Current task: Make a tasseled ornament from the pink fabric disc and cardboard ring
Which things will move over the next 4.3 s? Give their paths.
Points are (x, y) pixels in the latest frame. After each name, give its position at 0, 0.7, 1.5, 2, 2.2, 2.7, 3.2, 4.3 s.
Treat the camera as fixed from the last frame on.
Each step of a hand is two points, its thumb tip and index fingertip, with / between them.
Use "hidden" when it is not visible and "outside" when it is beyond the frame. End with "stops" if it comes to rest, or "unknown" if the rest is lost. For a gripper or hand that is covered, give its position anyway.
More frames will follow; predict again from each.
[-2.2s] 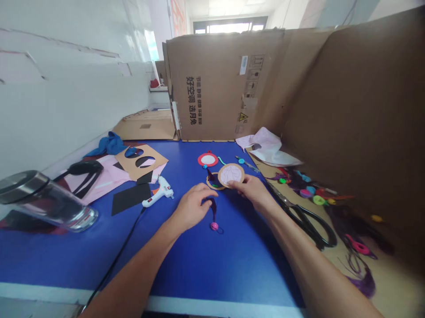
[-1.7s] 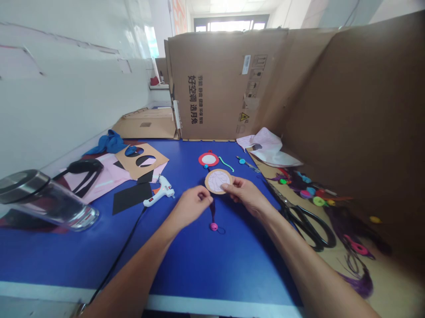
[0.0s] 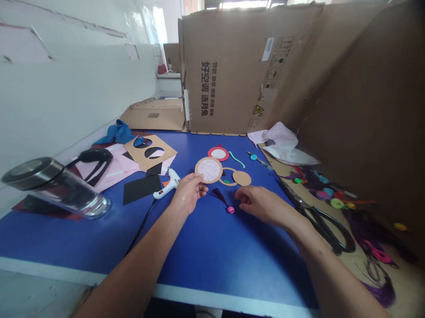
pink fabric disc with cardboard rim: (209, 170) (210, 171) (217, 183) (223, 193) stops
dark purple tassel with pink bead: (226, 204) (226, 200) (256, 194) (253, 198) (244, 195) (233, 194) (236, 194) (245, 206)
left hand: (205, 176)/(202, 178) (206, 177)/(203, 178) (212, 185)/(209, 188) (233, 198)/(231, 181) (241, 201)/(237, 190) (229, 191)/(227, 193) (234, 194)/(232, 194) (240, 200)/(238, 204)
right hand: (242, 206)/(236, 201) (244, 204)/(235, 197) (252, 180)/(256, 174) (245, 185)/(249, 177) (240, 187)/(243, 179) (238, 176)/(238, 183) (235, 180)/(240, 187) (237, 189)/(239, 196)

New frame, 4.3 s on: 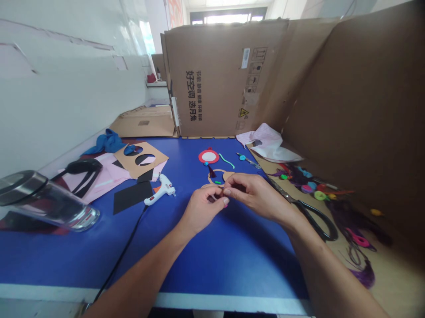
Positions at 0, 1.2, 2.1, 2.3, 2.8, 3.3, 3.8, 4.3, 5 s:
dark purple tassel with pink bead: (224, 203) (222, 206) (220, 199) (219, 200) (218, 202) (213, 196) (211, 199) (213, 202) (213, 202)
left hand: (228, 199)/(227, 204) (227, 198)/(224, 205) (224, 192)/(225, 190) (221, 193)/(224, 190) (221, 190)/(222, 194) (217, 181)/(214, 183) (216, 180)/(212, 182) (209, 175)/(210, 176) (214, 179)/(210, 181)
right hand: (224, 189)/(227, 196) (224, 187)/(226, 194) (225, 184)/(226, 189) (225, 185)/(226, 190) (222, 184)/(223, 190) (215, 185)/(214, 178) (211, 186)/(212, 188) (213, 186)/(216, 191) (211, 187)/(214, 192)

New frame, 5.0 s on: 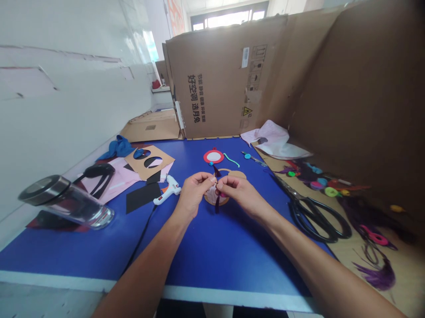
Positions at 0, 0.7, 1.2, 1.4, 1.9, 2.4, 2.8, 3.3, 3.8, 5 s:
dark purple tassel with pink bead: (218, 200) (218, 200) (220, 200) (220, 201) (223, 204) (224, 205) (223, 204) (221, 201) (237, 193) (233, 194)
left hand: (217, 178)/(214, 180) (215, 178)/(212, 180) (215, 176)/(214, 179) (213, 174)/(214, 174) (219, 184)/(221, 179) (218, 183)/(218, 183) (218, 182)/(215, 185) (219, 181)/(216, 186) (209, 185)/(208, 182) (204, 188)/(204, 182)
right hand: (215, 185)/(219, 191) (214, 184)/(216, 189) (214, 184)/(218, 191) (215, 183)/(218, 190) (215, 184)/(217, 192) (214, 187)/(217, 195) (215, 183)/(217, 194) (216, 184)/(218, 193) (228, 177)/(231, 182) (225, 179)/(230, 182)

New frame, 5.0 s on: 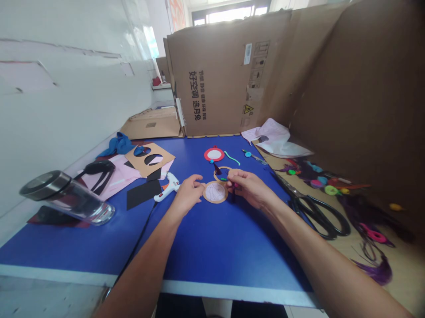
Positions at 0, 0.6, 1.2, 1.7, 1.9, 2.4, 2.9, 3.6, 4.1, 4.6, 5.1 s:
pink fabric disc with cardboard rim: (215, 192) (214, 192) (209, 193) (210, 196) (210, 196) (217, 189) (221, 188) (204, 171) (207, 169) stops
dark purple tassel with pink bead: (233, 192) (233, 192) (228, 193) (224, 196) (225, 196) (234, 190) (238, 185) (227, 201) stops
left hand: (205, 185)/(204, 179) (204, 187)/(206, 180) (203, 188)/(207, 180) (204, 188)/(207, 180) (204, 187)/(206, 179) (211, 184)/(213, 185) (218, 189)/(222, 188) (204, 176)/(206, 173) (206, 174)/(208, 172) stops
right hand: (226, 176)/(231, 180) (226, 175)/(230, 180) (223, 176)/(225, 180) (217, 181)/(221, 188) (216, 181)/(220, 188) (227, 172)/(229, 179) (234, 167)/(237, 174) (217, 184)/(223, 190) stops

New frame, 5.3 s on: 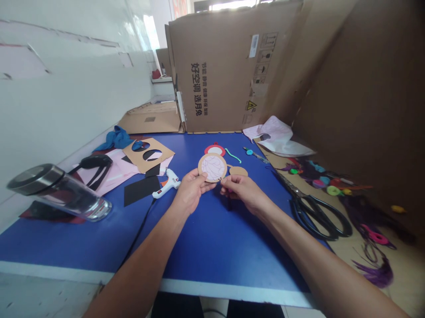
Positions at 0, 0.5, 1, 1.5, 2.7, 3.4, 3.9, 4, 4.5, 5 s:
pink fabric disc with cardboard rim: (212, 168) (213, 168) (213, 169) (213, 168) (209, 174) stops
left hand: (209, 173)/(211, 170) (210, 173)/(211, 170) (210, 173)/(211, 171) (210, 174)/(211, 171) (216, 181)/(215, 180) (214, 183)/(212, 183) (213, 182)/(210, 181) stops

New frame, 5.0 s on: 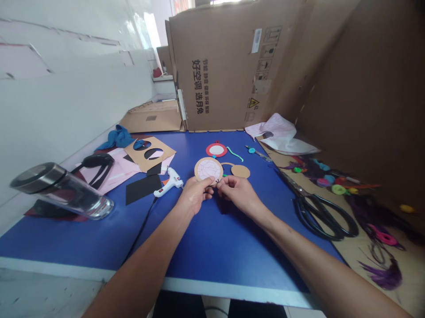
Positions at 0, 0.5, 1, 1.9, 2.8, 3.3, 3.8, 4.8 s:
dark purple tassel with pink bead: (224, 200) (224, 200) (225, 199) (222, 198) (217, 192) (216, 191) (216, 191) (215, 202)
right hand: (218, 185)/(220, 190) (220, 183)/(221, 188) (219, 184)/(221, 188) (213, 185)/(218, 186) (224, 175)/(223, 177) (218, 178)/(220, 182) (215, 183)/(217, 184) (219, 180)/(221, 185)

